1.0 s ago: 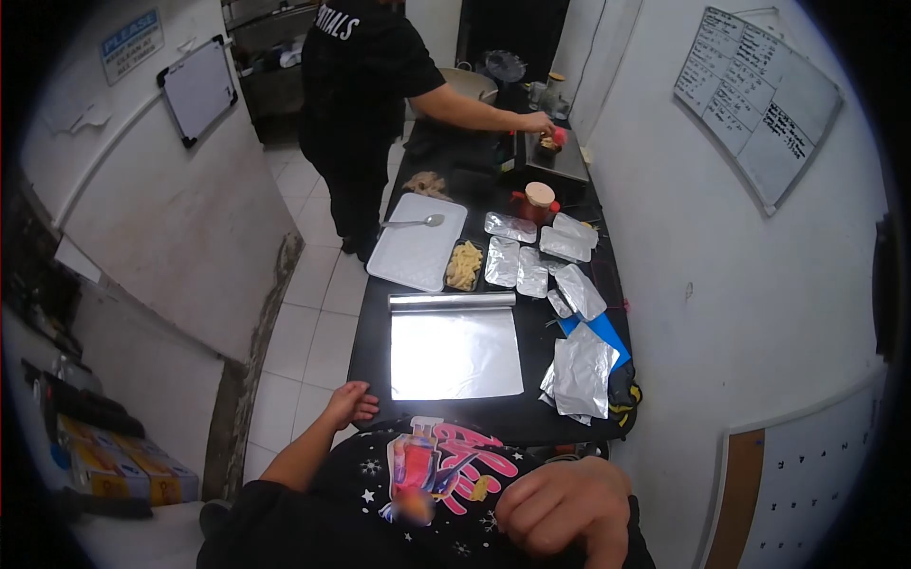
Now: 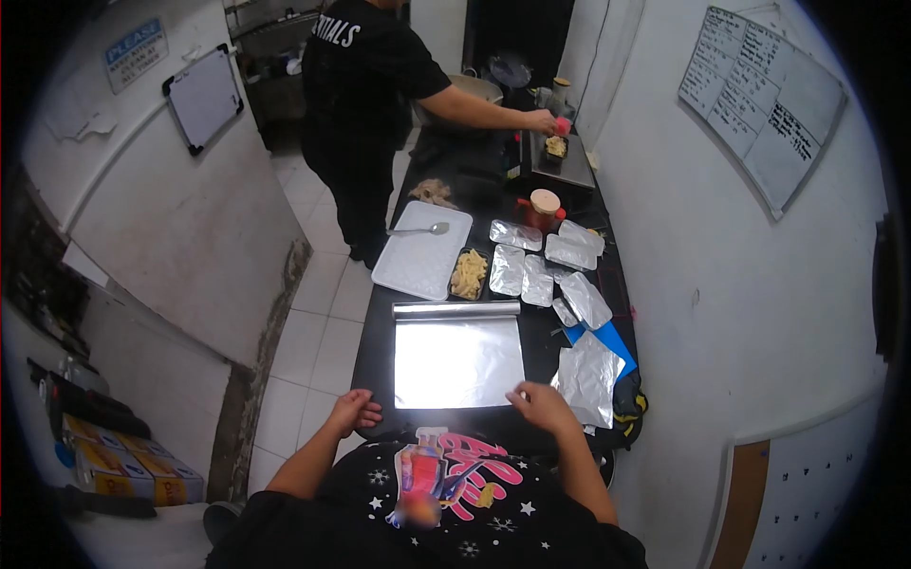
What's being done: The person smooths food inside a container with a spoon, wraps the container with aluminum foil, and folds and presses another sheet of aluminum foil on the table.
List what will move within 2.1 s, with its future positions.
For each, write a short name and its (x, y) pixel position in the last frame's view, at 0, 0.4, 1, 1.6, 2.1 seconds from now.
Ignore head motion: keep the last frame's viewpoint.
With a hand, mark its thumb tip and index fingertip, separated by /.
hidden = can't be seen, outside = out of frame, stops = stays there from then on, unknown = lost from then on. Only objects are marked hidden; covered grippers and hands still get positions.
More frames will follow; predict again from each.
right hand: (509, 394)/(518, 397) (517, 422)/(528, 439) stops

